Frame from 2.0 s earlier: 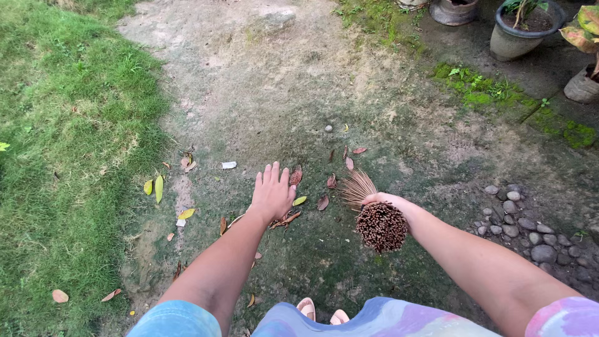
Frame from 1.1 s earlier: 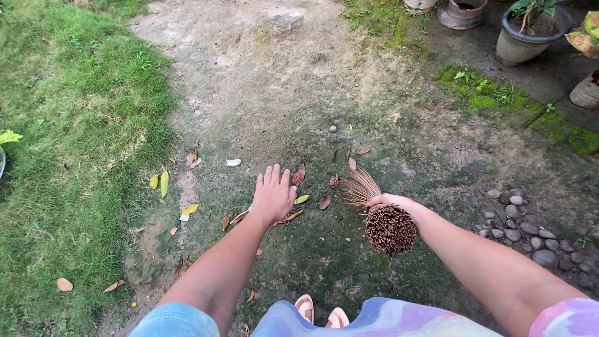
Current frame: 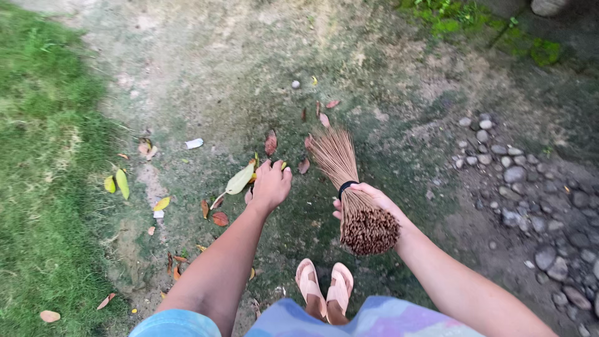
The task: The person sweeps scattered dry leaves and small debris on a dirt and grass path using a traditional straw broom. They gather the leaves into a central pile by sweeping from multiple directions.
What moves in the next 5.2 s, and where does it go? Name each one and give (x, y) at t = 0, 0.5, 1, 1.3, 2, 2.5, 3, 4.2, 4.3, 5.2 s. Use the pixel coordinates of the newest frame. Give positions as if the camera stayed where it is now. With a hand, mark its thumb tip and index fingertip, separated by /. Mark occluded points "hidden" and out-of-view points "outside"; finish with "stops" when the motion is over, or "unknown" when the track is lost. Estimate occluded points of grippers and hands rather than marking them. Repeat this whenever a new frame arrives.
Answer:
straw broom with black band: (350, 191) (369, 191) (326, 197) (336, 172) (338, 176) (284, 206) (327, 147) (346, 70) (339, 78) (320, 72)
broad reddish-brown leaf: (271, 143) (271, 143) (271, 143) (271, 143) (271, 143) (271, 143) (271, 143) (271, 143) (271, 143) (256, 81)
left hand: (287, 170)/(279, 162) (295, 175)/(294, 169) (268, 190)/(268, 186) (269, 178)/(269, 174) (271, 178)/(271, 175) (244, 208)/(249, 207) (227, 193)/(235, 196) (267, 106)/(275, 109) (267, 103)/(275, 107) (297, 100)/(303, 108)
right hand: (353, 187)/(342, 198) (365, 196)/(364, 204) (331, 193)/(329, 204) (332, 172)/(331, 187) (337, 170)/(331, 184) (281, 191)/(272, 202) (327, 157)/(329, 169) (345, 72)/(351, 82) (342, 75)/(354, 91) (329, 67)/(332, 79)

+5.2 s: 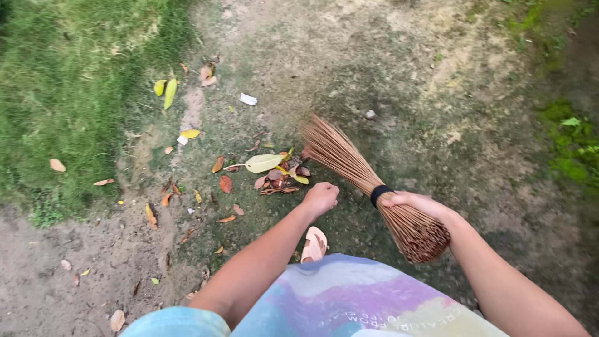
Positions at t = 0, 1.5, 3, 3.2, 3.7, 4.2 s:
straw broom with black band: (376, 191) (227, 220) (260, 196) (234, 193) (253, 126) (236, 96)
broad reddish-brown leaf: (307, 153) (236, 175) hidden hidden hidden hidden
left hand: (339, 185)/(341, 192) (240, 205)/(244, 208) (209, 210)/(217, 209) (204, 208)/(213, 207) (204, 157)/(210, 155) (245, 93)/(256, 105)
right hand: (386, 200)/(384, 203) (237, 208)/(231, 218) (259, 200)/(272, 199) (246, 190)/(252, 193) (250, 123)/(255, 132) (246, 74)/(248, 86)

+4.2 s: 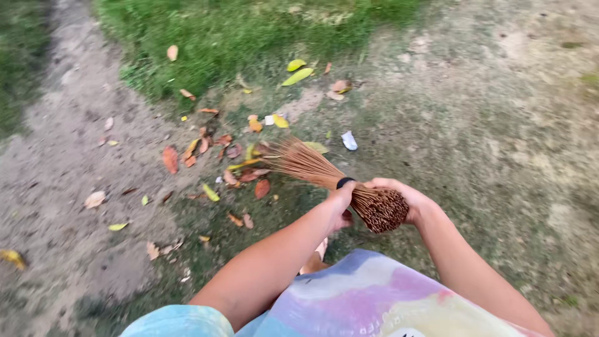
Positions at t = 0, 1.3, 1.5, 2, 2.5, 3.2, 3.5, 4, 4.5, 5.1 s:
straw broom with black band: (343, 184) (394, 125) (426, 147) (362, 146) (394, 145) (409, 86) (397, 81) (405, 48) (368, 65) (380, 57)
long yellow-green leaf: (298, 77) (298, 77) (298, 77) (298, 77) (298, 77) (298, 77) (298, 77) (298, 77) (298, 77) (299, 23)
left hand: (354, 180)/(351, 194) (390, 134)/(384, 132) (386, 106)/(380, 114) (338, 112)/(337, 120) (301, 108)/(307, 103) (310, 83)/(314, 77) (325, 74)/(327, 68) (325, 52)/(324, 47) (322, 58)/(320, 53) (311, 63)/(312, 63)
right hand: (375, 178)/(364, 187) (390, 128)/(382, 134) (416, 143)/(411, 147) (367, 149)/(360, 163) (379, 143)/(377, 154) (405, 89)/(409, 101) (391, 88)/(397, 99) (412, 54)/(414, 52) (383, 69)/(375, 62) (396, 62)/(382, 55)

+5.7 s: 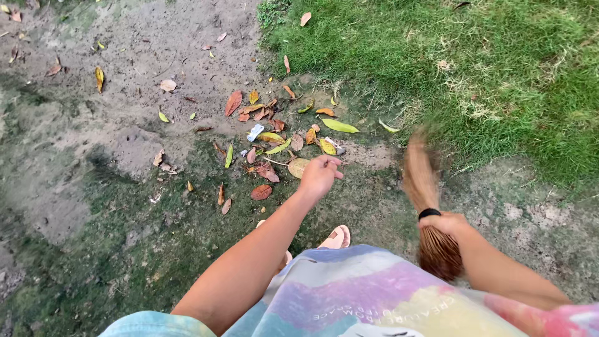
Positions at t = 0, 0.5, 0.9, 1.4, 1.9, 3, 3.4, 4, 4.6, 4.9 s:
straw broom with black band: (429, 212) (436, 209) (423, 210) (432, 192) (409, 198) (370, 190) (272, 179) (242, 182) (248, 186) (216, 183)
large pale leaf with long stem: (298, 168) (298, 168) (298, 168) (298, 168) (298, 168) (298, 168) (288, 174) (253, 161) (195, 139) (195, 139)
long yellow-green leaf: (340, 125) (340, 125) (335, 124) (289, 102) stops
short yellow-green leaf: (388, 126) (314, 127) (314, 127) (314, 127) (314, 127) hidden hidden hidden hidden hidden
left hand: (332, 162)/(338, 162) (327, 159)/(333, 159) (337, 163)/(342, 162) (331, 160)/(336, 160) (327, 155)/(333, 155) (294, 163)/(300, 161) (245, 170)/(252, 171) (245, 162)/(254, 171) (218, 163)/(227, 164) (214, 165)/(222, 170)
right hand: (420, 224)/(433, 219) (424, 232)/(446, 222) (424, 232)/(431, 209) (420, 197)/(422, 205) (411, 225)/(427, 205) (358, 190)/(356, 202) (277, 179)/(276, 191) (227, 178)/(222, 176) (248, 169)/(237, 175) (217, 177)/(215, 184)

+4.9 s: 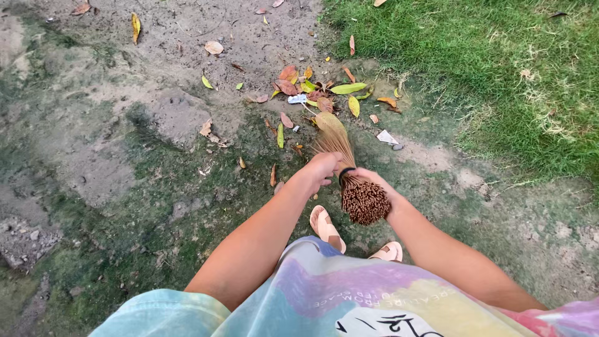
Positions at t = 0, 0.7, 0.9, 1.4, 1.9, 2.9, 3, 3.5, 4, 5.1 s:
straw broom with black band: (349, 176) (385, 175) (351, 154) (440, 101) (428, 84) (426, 68) (426, 79) (407, 71) (400, 96) (420, 64)
large pale leaf with long stem: (329, 124) (329, 124) (333, 120) (261, 83) stops
long yellow-green leaf: (348, 88) (348, 88) (348, 88) (348, 88) (373, 39) (290, 47) stops
white paper scrap: (387, 138) (387, 138) (387, 138) (420, 108) hidden hidden hidden hidden hidden (390, 138)
left hand: (341, 155)/(340, 160) (340, 142)/(340, 148) (333, 139)/(334, 146) (397, 91)/(396, 98) (371, 92)/(375, 97) (379, 86)/(382, 88) (376, 88)/(380, 91) (368, 97)/(372, 100) (366, 99)/(366, 102) (366, 107)/(367, 106)
right hand: (353, 170)/(346, 176) (375, 166)/(368, 176) (347, 150)/(344, 157) (435, 94)/(423, 105) (435, 82)/(426, 95) (430, 63)/(416, 77) (423, 66)/(410, 74) (414, 72)/(406, 86) (396, 83)/(392, 95) (424, 61)/(416, 69)

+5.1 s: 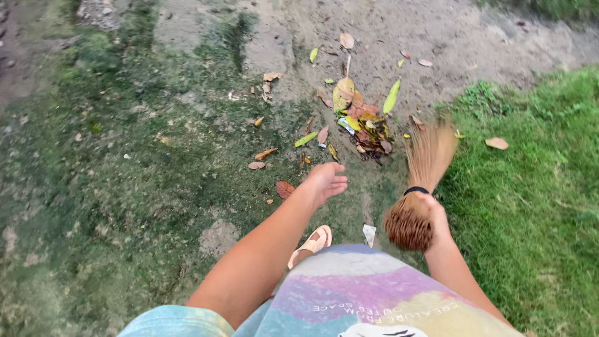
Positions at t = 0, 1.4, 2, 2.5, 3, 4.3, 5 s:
straw broom with black band: (418, 190) (379, 194) (392, 213) (409, 218) (419, 189) (424, 188) (387, 158)
left hand: (338, 166)/(345, 170) (310, 248)/(308, 241) (351, 228)/(346, 227) (353, 232)/(356, 229) (352, 239)/(351, 232) (381, 184)/(376, 184) (357, 159)/(339, 157)
right hand: (422, 191)/(412, 191) (369, 191)/(362, 204) (386, 199)/(388, 209) (417, 219)/(402, 245) (409, 183)/(404, 193) (430, 177)/(427, 193) (389, 171)/(380, 182)

